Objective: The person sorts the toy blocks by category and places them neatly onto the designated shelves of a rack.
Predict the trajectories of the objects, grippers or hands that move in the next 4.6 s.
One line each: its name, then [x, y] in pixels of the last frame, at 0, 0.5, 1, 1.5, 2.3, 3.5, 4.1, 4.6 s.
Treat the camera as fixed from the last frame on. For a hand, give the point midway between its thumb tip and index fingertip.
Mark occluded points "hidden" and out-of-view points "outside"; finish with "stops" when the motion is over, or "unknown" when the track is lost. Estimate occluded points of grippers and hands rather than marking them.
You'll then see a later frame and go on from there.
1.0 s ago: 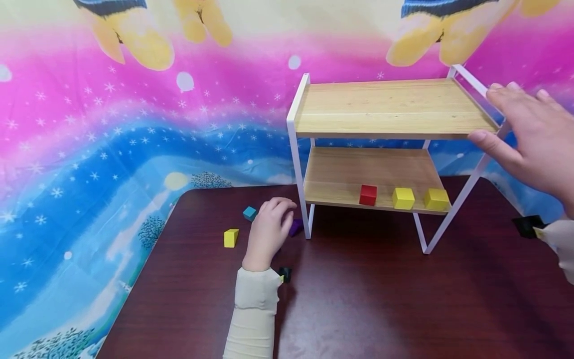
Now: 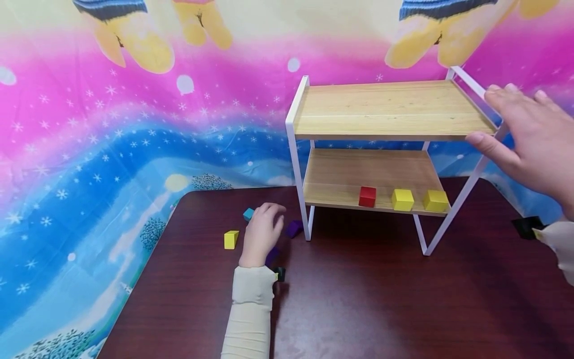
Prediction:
left hand: [286, 214] [282, 213] [274, 207] [265, 208] [257, 212] stops

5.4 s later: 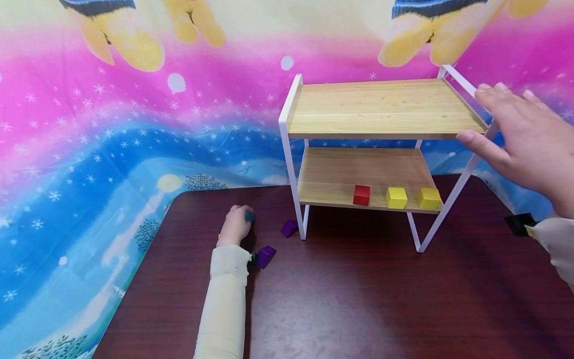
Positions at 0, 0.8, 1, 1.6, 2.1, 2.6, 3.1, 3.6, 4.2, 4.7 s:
teal cube block: [249, 216] [251, 216] [252, 217] [255, 219] [256, 219] [255, 216] [256, 217] [258, 218] [260, 216] [263, 215]
left hand: [253, 216] [256, 215] [257, 216] [261, 217] [263, 217] [262, 216] [263, 217] [267, 217] [268, 215] [271, 213]

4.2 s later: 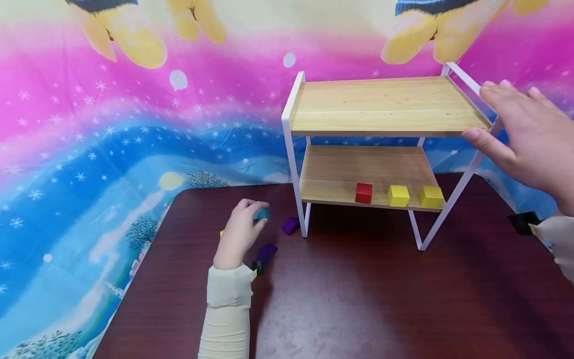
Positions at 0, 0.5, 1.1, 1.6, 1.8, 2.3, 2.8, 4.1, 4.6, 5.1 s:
teal cube block: [262, 213] [265, 213] [271, 212] [279, 213] [281, 212] [288, 209] [298, 207] [325, 196] [329, 193] [328, 191]
left hand: [270, 213] [273, 211] [281, 211] [288, 212] [290, 213] [296, 209] [305, 207] [334, 196] [337, 191] [340, 190]

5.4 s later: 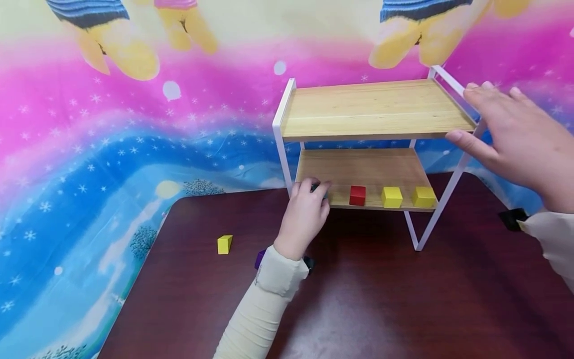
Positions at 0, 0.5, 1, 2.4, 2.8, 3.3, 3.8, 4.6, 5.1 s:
left hand: [332, 193] [332, 191] [332, 191] [327, 201] [320, 206] [310, 211] [296, 209] [273, 220] [270, 232]

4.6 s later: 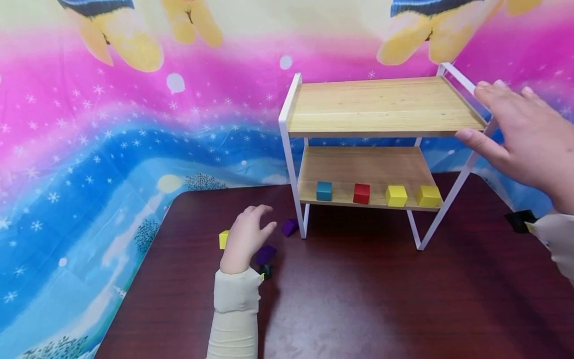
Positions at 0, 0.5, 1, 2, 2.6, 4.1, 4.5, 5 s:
left hand: [276, 217] [273, 228] [271, 238] [272, 252] [270, 254] [270, 250] stops

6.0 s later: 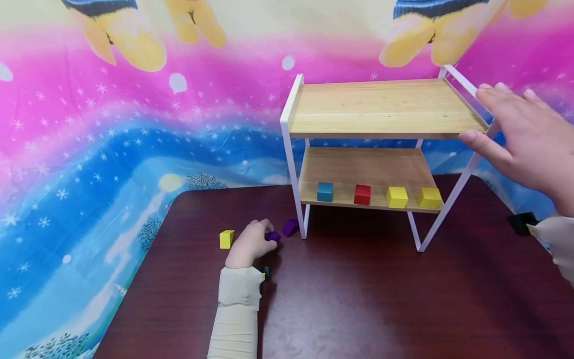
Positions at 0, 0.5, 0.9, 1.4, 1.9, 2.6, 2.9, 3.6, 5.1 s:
purple triangular block: [272, 237] [272, 231] [270, 227] [268, 222] [267, 218] [269, 213] [270, 212] [271, 209] [275, 206]
left hand: [276, 239] [277, 233] [274, 228] [272, 223] [270, 218] [271, 214] [272, 213] [272, 210] [276, 208]

